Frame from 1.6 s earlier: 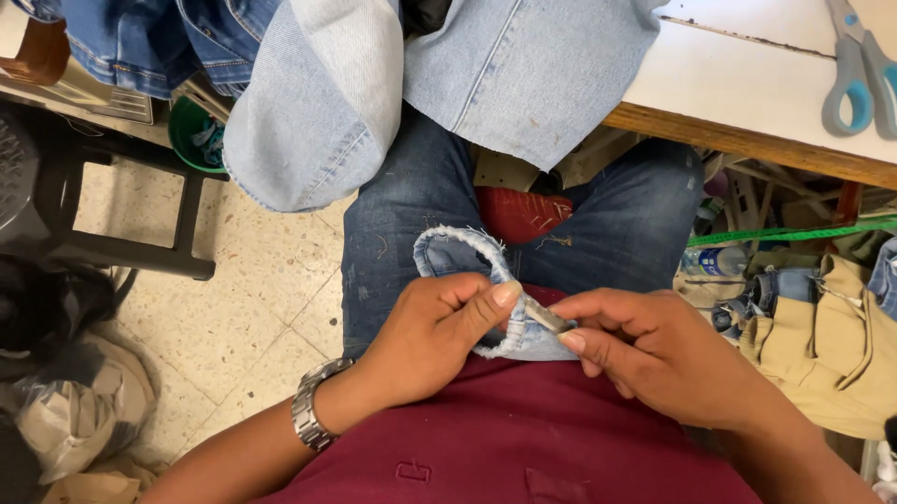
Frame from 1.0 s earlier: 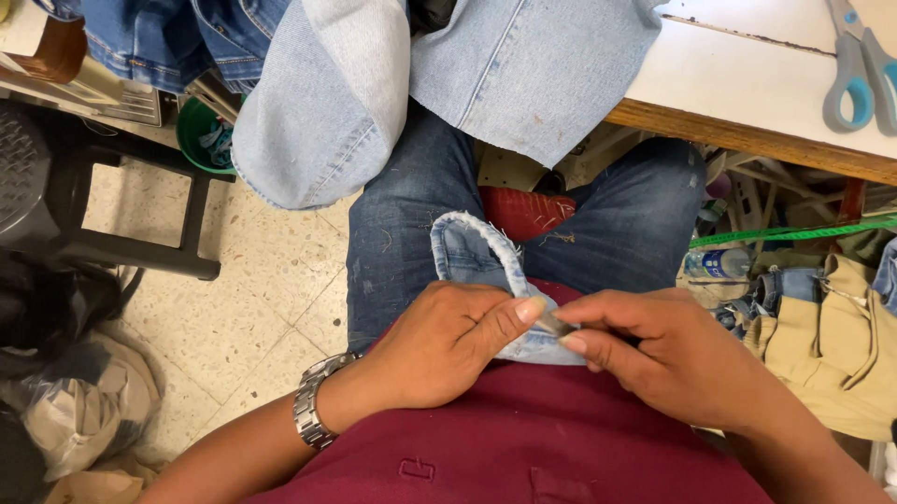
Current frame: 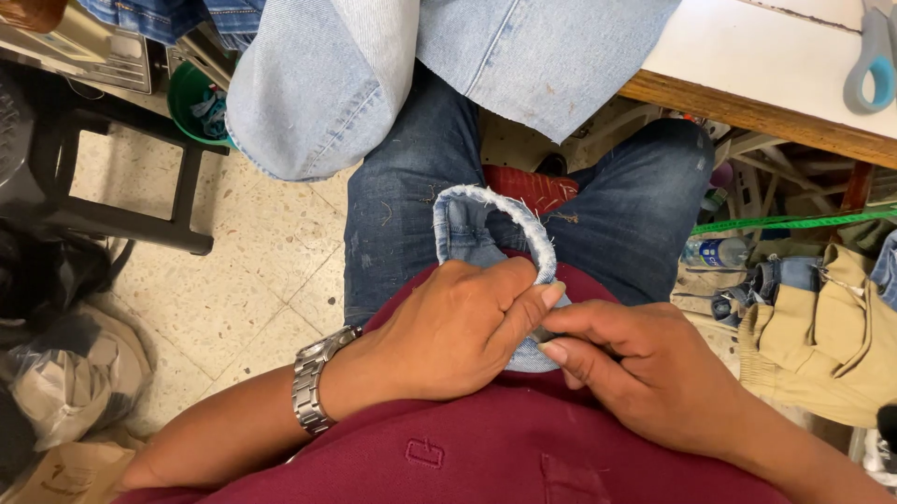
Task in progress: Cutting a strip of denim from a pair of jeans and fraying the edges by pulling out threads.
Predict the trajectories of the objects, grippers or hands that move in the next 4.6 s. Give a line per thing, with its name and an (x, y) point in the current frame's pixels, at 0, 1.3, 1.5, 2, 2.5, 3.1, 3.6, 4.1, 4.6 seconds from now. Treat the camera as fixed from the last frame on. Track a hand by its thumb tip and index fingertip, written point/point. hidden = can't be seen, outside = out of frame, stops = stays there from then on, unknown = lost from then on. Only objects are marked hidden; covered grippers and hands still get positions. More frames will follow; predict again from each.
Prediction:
light blue denim hem strip: (533, 232) (505, 217) (498, 215) (487, 215) (466, 232) (535, 233) (535, 237) (483, 212) (495, 214)
light blue denim scrap: (533, 353) (570, 196) (562, 201) (552, 203) (523, 192) (526, 287) (565, 262) (509, 193) (499, 189)
small flat metal blade: (545, 335) (592, 252) (573, 257) (565, 259) (575, 256) (588, 253) (600, 141) (587, 212) (535, 238)
left hand: (549, 296)/(511, 315) (529, 247)/(543, 266) (534, 250)/(537, 275) (534, 260)/(538, 264) (542, 263)/(520, 276) (518, 225)/(525, 195) (540, 253)/(553, 269) (482, 187)/(485, 222) (494, 212)/(501, 250)
right hand: (551, 349)/(529, 333) (605, 296)/(608, 241) (588, 296)/(589, 244) (584, 300)/(588, 250) (526, 320)/(573, 252) (546, 246)/(541, 217) (557, 176)/(571, 129) (595, 248)/(582, 203) (551, 270)/(540, 217)

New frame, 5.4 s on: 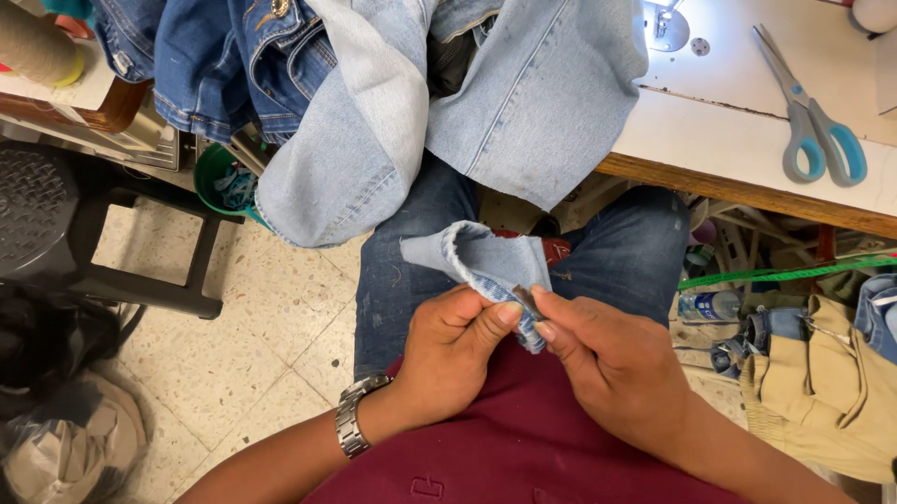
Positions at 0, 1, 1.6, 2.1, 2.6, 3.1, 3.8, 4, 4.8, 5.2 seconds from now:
light blue denim hem strip: (488, 286) (505, 297) (538, 298) (551, 300) (541, 295) (522, 281) (509, 300) (509, 304) (483, 278) (510, 286)
light blue denim scrap: (502, 259) (521, 271) (543, 273) (585, 308) (564, 294) (546, 260) (542, 281) (536, 281) (542, 265) (540, 274)
small flat metal blade: (530, 304) (542, 330) (565, 341) (559, 378) (576, 334) (567, 312) (557, 323) (548, 324) (601, 326) (571, 340)
left hand: (516, 307)/(514, 331) (523, 315)/(508, 345) (552, 321)/(523, 360) (561, 326)/(513, 365) (539, 332)/(529, 354) (538, 315)/(552, 308) (547, 336)/(543, 356) (548, 343)/(539, 363) (541, 326)/(536, 317) (529, 313)/(519, 352)
right hand: (547, 333)/(539, 289) (557, 358)/(549, 315) (584, 366)/(562, 330) (574, 406)/(561, 382) (596, 355)/(570, 338) (584, 346)/(573, 306) (576, 368)/(570, 324) (572, 373)/(565, 327) (604, 360)/(610, 312) (570, 335)/(549, 312)

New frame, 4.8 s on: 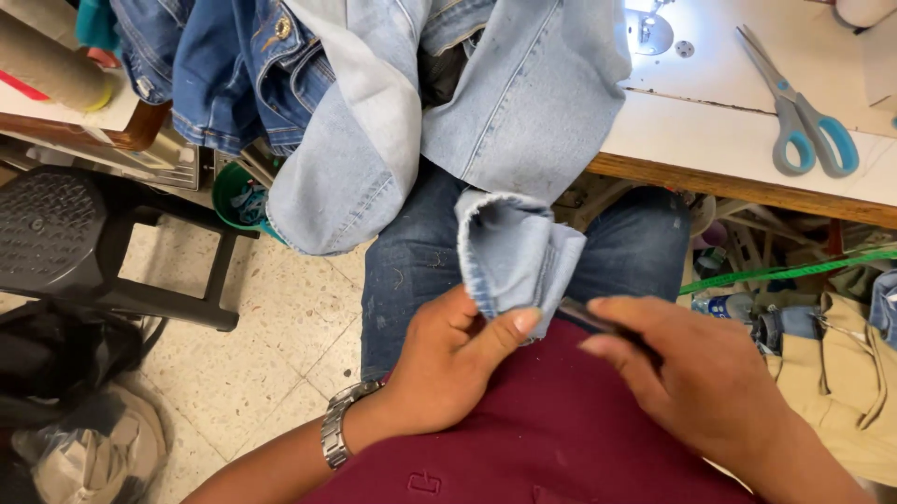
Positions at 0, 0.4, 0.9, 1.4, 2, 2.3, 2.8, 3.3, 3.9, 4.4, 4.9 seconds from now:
light blue denim hem strip: (474, 273) (501, 281) (548, 274) (538, 262) (519, 304) (551, 261) (544, 305) (526, 304) (483, 286) (481, 300) (495, 319)
light blue denim scrap: (530, 259) (528, 269) (509, 331) (507, 348) (568, 329) (585, 346) (564, 322) (571, 361) (515, 249) (511, 249) (519, 263)
small flat metal blade: (591, 319) (563, 333) (608, 236) (605, 247) (601, 261) (600, 268) (567, 379) (589, 321) (587, 300) (518, 289) (514, 308)
left hand: (529, 317)/(526, 310) (516, 303)/(510, 343) (531, 285)/(538, 281) (540, 305)/(536, 260) (520, 333)/(533, 303) (535, 314)/(511, 298) (532, 388)/(513, 386) (516, 348)/(506, 357) (489, 294)/(492, 291) (485, 307)/(493, 291) (491, 327)/(503, 316)
right hand: (595, 352)/(600, 305) (562, 328)/(540, 306) (564, 253)/(550, 258) (543, 297)/(517, 251) (546, 315)/(545, 315) (551, 300)/(555, 305) (536, 404)/(563, 414) (549, 340)/(550, 336) (608, 325)/(593, 299) (552, 305)/(541, 279) (542, 314)/(531, 296)

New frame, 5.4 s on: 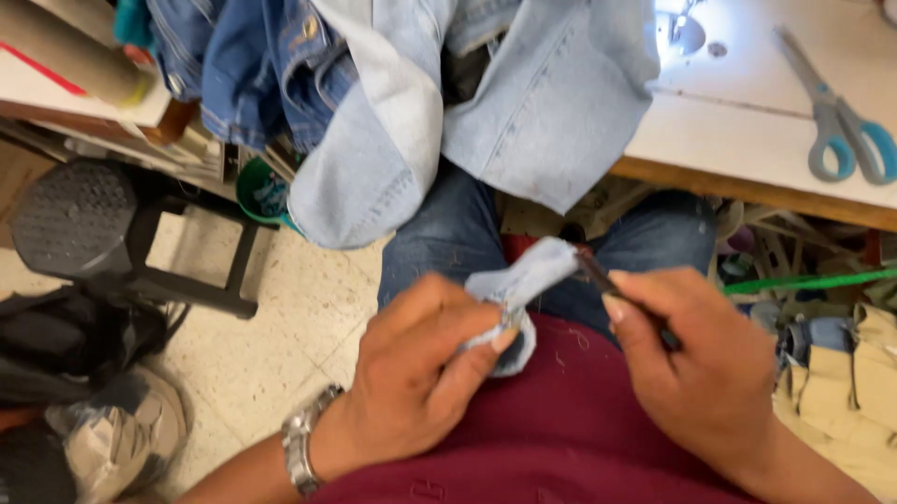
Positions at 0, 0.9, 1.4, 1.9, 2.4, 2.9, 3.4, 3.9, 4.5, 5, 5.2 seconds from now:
light blue denim hem strip: (507, 329) (518, 333) (518, 368) (524, 333) (512, 438) (462, 303) (537, 345) (551, 360) (498, 344) (528, 313) (526, 312)
light blue denim scrap: (530, 274) (554, 390) (578, 405) (554, 429) (578, 427) (605, 355) (582, 304) (541, 307) (618, 334) (598, 317) (599, 314)
small flat metal blade: (600, 277) (606, 358) (594, 320) (572, 355) (712, 474) (728, 345) (649, 352) (585, 357) (726, 346) (654, 351) (675, 326)
left hand: (495, 334)/(509, 317) (539, 359)/(527, 322) (503, 355)/(519, 361) (549, 410)/(503, 369) (524, 458)/(441, 431) (433, 318)/(425, 307) (537, 365)/(529, 351) (549, 377)/(508, 358) (442, 363)/(415, 359) (539, 335)/(536, 303) (542, 324)/(542, 316)
right hand: (618, 303)/(619, 275) (546, 363)/(569, 357) (583, 369)/(534, 358) (528, 377)/(592, 376) (622, 455)/(695, 443) (664, 357)/(705, 377) (649, 330)/(660, 329) (561, 406)/(585, 369) (682, 353)/(733, 358) (627, 362)/(657, 366) (635, 347)/(637, 341)

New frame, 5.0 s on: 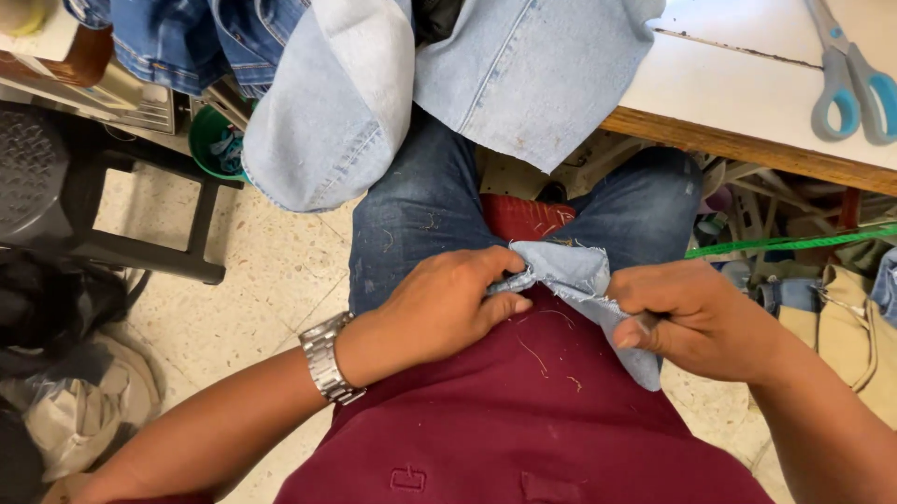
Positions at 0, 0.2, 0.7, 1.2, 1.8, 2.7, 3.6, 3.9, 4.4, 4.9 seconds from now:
light blue denim hem strip: (510, 283) (508, 281) (448, 282) (408, 311) (476, 250) (539, 251) (525, 273) (516, 272) (515, 270) (531, 275)
light blue denim scrap: (586, 287) (586, 284) (546, 284) (736, 278) (672, 277) hidden hidden hidden hidden hidden
small flat metal blade: (645, 325) (667, 297) (542, 362) (641, 331) (730, 302) hidden (569, 282) (619, 260) (703, 282) hidden
left hand: (521, 305)/(519, 271) (525, 295)/(525, 286) (530, 360)/(499, 344) (412, 368)/(362, 378) (483, 272)/(484, 261) (526, 266)/(541, 246) (516, 282)/(534, 234) (515, 292)/(533, 229) (507, 284)/(529, 214) (512, 294)/(544, 229)
right hand: (616, 337)/(645, 339) (624, 320)/(625, 312) (526, 389)/(567, 361) (743, 314)/(773, 340) (687, 298)/(703, 322) outside (548, 282)/(528, 264) (587, 246)/(565, 239) (634, 278)/(624, 311) (580, 281)/(574, 284)

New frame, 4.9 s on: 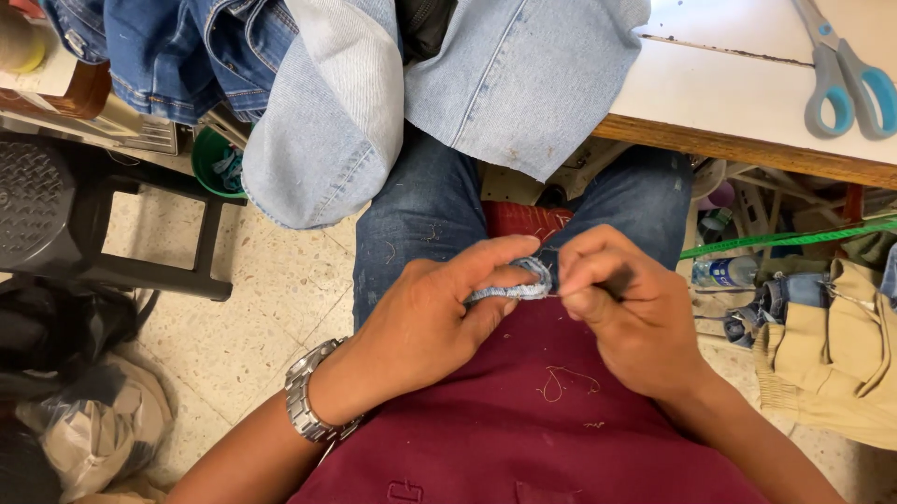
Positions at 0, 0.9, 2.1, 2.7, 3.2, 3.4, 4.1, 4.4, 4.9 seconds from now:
light blue denim hem strip: (521, 287) (510, 284) (510, 294) (497, 287) (497, 300) (504, 298) (500, 312) (509, 298) (518, 310)
small flat metal blade: hidden hidden (613, 353) (640, 299) (664, 250) (555, 287) (529, 356) (597, 305) (586, 324)
left hand: (504, 307)/(533, 242) (492, 305)/(525, 235) (492, 310)/(526, 251) (479, 302)/(509, 241) (478, 320)/(520, 245) (488, 312)/(521, 243) (484, 330)/(539, 263) (489, 325)/(533, 248) (501, 335)/(551, 262)
right hand: (570, 292)/(564, 295) (592, 286)/(573, 293) (560, 358)/(559, 363) (634, 293)/(638, 280) (599, 252)/(598, 262) (562, 308)/(564, 283) (564, 315)/(508, 303) (554, 301)/(556, 276) (550, 303)/(535, 286)

